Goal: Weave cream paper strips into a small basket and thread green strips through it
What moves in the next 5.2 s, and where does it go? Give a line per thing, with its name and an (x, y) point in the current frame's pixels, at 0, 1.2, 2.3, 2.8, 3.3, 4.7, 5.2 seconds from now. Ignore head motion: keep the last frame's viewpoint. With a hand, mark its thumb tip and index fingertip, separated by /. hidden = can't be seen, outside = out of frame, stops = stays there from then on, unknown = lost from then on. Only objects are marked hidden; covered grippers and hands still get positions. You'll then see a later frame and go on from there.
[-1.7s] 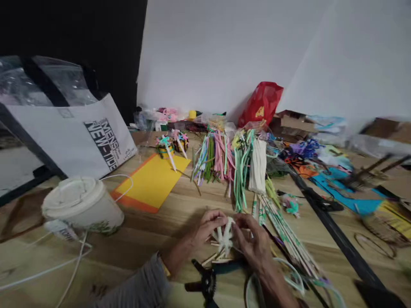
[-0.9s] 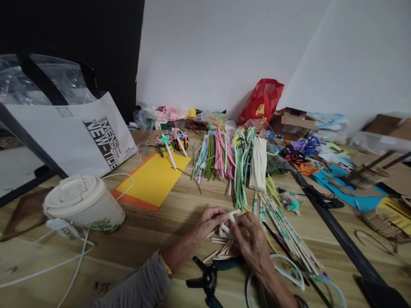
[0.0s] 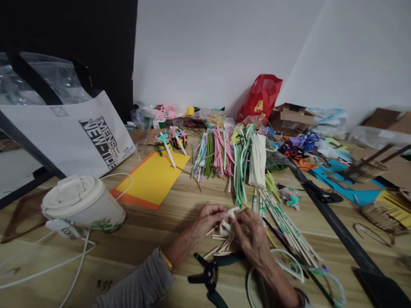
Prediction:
cream woven basket frame: (229, 220) (229, 209) (230, 206) (232, 205) (232, 204) (225, 232) (226, 234)
left hand: (229, 215)/(228, 216) (220, 208)/(225, 200) (230, 221)/(231, 209) (227, 215)/(229, 213) (227, 217)/(230, 211) (226, 216)/(223, 222) (226, 217)/(225, 219)
right hand: (233, 220)/(234, 226) (238, 215)/(234, 210) (231, 220)/(229, 217) (232, 219)/(232, 219) (233, 217)/(232, 220) (232, 221)/(229, 229) (231, 222)/(228, 228)

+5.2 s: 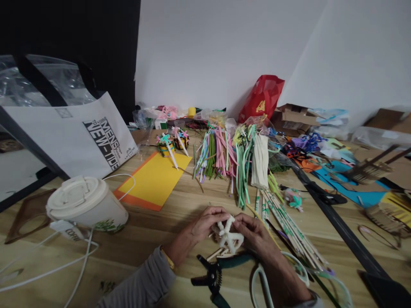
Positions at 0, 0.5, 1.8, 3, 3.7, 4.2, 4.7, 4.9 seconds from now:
cream woven basket frame: (229, 235) (229, 235) (226, 227) (233, 209) (223, 205) (229, 213) (229, 216) (229, 216)
left hand: (230, 218)/(228, 220) (231, 217)/(227, 220) (225, 205)/(228, 216) (230, 218)/(228, 194) (222, 203)/(223, 204) (228, 213)/(228, 212) stops
right hand: (235, 223)/(231, 230) (235, 222)/(232, 229) (233, 217)/(231, 226) (244, 214)/(241, 212) (237, 218)/(235, 213) (233, 221)/(234, 208) (231, 223)/(230, 213) (231, 223)/(229, 214)

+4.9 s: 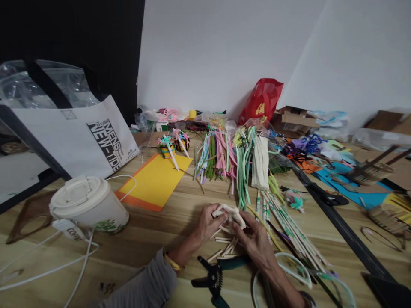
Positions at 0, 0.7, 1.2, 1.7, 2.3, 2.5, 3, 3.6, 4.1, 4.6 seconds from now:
cream woven basket frame: (229, 216) (228, 216) (231, 224) (232, 227) (237, 218) (235, 219) (228, 220) (224, 218) (229, 213) (229, 215)
left hand: (229, 216)/(228, 216) (226, 214)/(226, 208) (228, 219)/(231, 207) (229, 222)/(233, 209) (235, 222)/(232, 213) (236, 221)/(235, 221) (226, 217)/(229, 211) (225, 215)/(228, 205) (224, 212)/(224, 194) (225, 210)/(229, 206)
right hand: (232, 223)/(230, 214) (233, 226)/(231, 209) (234, 232)/(225, 222) (233, 236)/(226, 221) (235, 222)/(231, 234) (232, 223)/(229, 237) (232, 224)/(232, 218) (232, 226)/(232, 231) (238, 220)/(237, 224) (238, 222)/(234, 220)

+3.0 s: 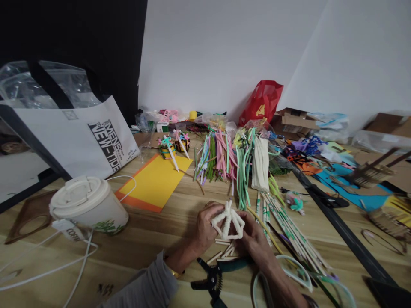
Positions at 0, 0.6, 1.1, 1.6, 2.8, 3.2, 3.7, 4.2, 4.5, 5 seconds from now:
left hand: (226, 218)/(229, 212) (226, 216)/(228, 207) (224, 214)/(224, 195) (226, 212)/(230, 208) (230, 221)/(228, 215) (229, 220)/(228, 214) (228, 219)/(229, 212) (228, 220)/(228, 214) (228, 218)/(228, 212) (227, 217)/(230, 196)
right hand: (232, 225)/(232, 220) (232, 227)/(232, 233) (238, 222)/(237, 226) (238, 224)/(234, 221) (238, 226)/(232, 226) (238, 227)/(232, 223) (238, 226)/(231, 222) (239, 229)/(230, 224) (238, 227)/(230, 223) (241, 223)/(234, 219)

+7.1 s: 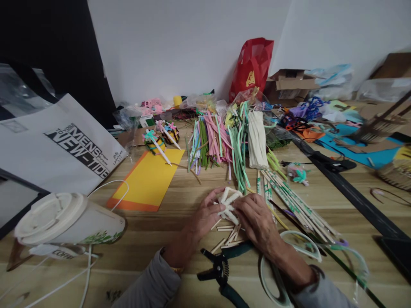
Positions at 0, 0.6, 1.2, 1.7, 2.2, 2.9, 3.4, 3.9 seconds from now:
cream woven basket frame: (230, 204) (229, 205) (230, 208) (230, 209) (229, 210) (237, 208) (233, 213) (225, 204)
left hand: (226, 209)/(227, 190) (227, 209)/(226, 191) (228, 211)/(228, 192) (228, 210)/(231, 195) (228, 210)/(230, 197) (235, 216)/(232, 197) (233, 209)/(229, 206) (225, 201)/(221, 201)
right hand: (236, 212)/(231, 212) (235, 213)/(229, 212) (235, 213)/(231, 212) (237, 213)/(231, 212) (238, 213)/(230, 211) (239, 207)/(235, 204) (234, 209)/(229, 209) (232, 210)/(230, 202)

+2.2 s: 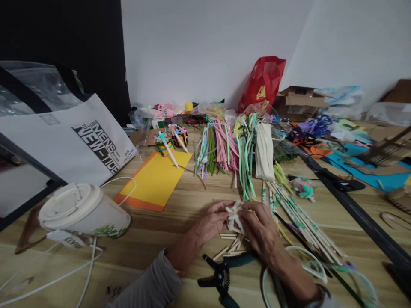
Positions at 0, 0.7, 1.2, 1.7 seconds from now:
left hand: (234, 217)/(236, 204) (241, 223)/(239, 204) (239, 216)/(234, 213) (231, 207)/(226, 207)
right hand: (244, 221)/(237, 218) (246, 215)/(241, 211) (240, 217)/(234, 216) (238, 217)/(236, 209)

